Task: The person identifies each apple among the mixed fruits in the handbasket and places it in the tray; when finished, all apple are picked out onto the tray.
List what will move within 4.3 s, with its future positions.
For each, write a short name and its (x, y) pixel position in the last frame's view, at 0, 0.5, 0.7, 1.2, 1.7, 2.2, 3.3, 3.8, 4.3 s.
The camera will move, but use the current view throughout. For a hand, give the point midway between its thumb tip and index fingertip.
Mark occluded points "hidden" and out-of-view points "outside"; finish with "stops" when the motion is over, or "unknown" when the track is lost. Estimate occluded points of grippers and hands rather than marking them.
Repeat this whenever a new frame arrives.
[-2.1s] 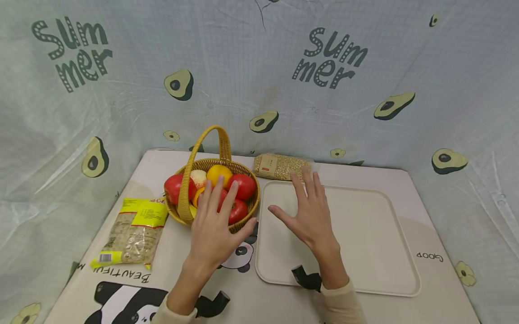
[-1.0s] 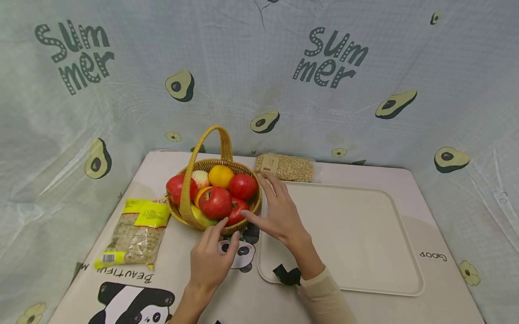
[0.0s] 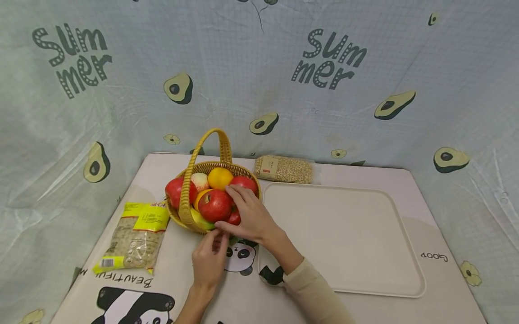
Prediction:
red pomegranate-like apple: (214, 205) (214, 206) (214, 206) (213, 206) (215, 205) (221, 202) (250, 191) (265, 187) (277, 187)
right hand: (218, 206) (212, 207) (210, 205) (209, 204) (211, 204) (216, 201) (246, 190) (261, 187) (273, 185)

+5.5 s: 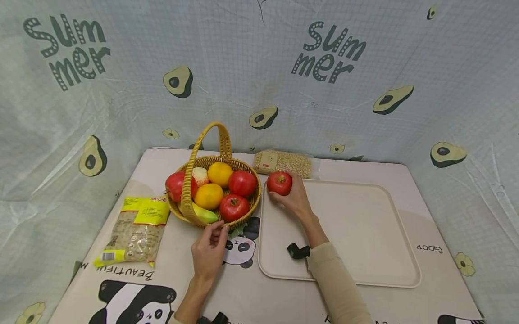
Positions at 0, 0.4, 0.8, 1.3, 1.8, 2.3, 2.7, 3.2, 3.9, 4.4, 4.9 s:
right hand: (276, 181) (277, 181) (277, 181) (277, 179) (277, 173) (274, 170) (269, 168) (256, 168) (240, 178) (238, 182) (237, 182)

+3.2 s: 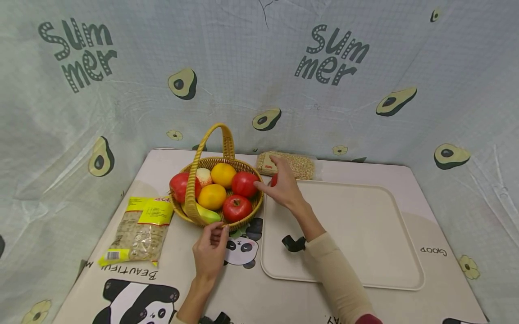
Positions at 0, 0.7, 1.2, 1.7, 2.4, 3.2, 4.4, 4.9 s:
right hand: (259, 169) (243, 178) (241, 182) (240, 182) (239, 183) (233, 193) stops

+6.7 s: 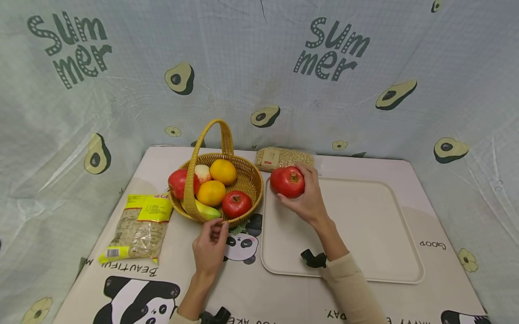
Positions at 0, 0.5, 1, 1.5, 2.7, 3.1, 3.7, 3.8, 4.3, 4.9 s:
red pomegranate-like apple: (289, 182) (306, 182) (312, 181) stops
right hand: (284, 180) (300, 179) (307, 178) (307, 179) (309, 177) (307, 173) (296, 168) (293, 168) (276, 169) (253, 177)

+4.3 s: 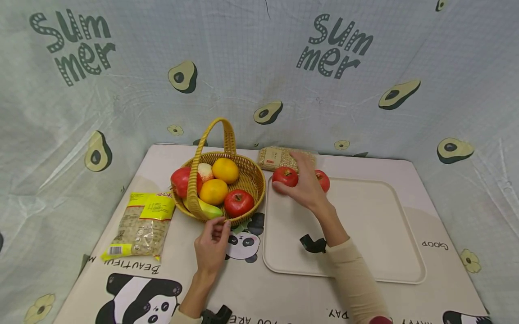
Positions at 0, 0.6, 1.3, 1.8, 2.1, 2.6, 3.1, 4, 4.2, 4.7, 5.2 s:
red pomegranate-like apple: (238, 203) (238, 203) (238, 203) (238, 203) (237, 202) (238, 201) (238, 194) (259, 184) (271, 182) (301, 179) (331, 176)
right hand: (278, 167) (256, 176) (235, 188) (230, 195) (230, 201) (231, 200) (230, 194) (252, 183) (264, 180) (295, 176) (326, 172)

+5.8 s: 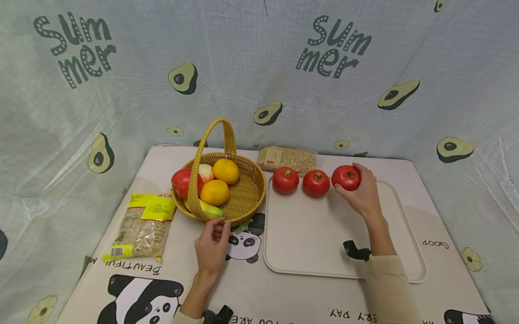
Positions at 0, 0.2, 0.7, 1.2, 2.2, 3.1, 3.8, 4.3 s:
right hand: (342, 174) (344, 177) (343, 180) (344, 181) (337, 162) (280, 150) (228, 159) (196, 170)

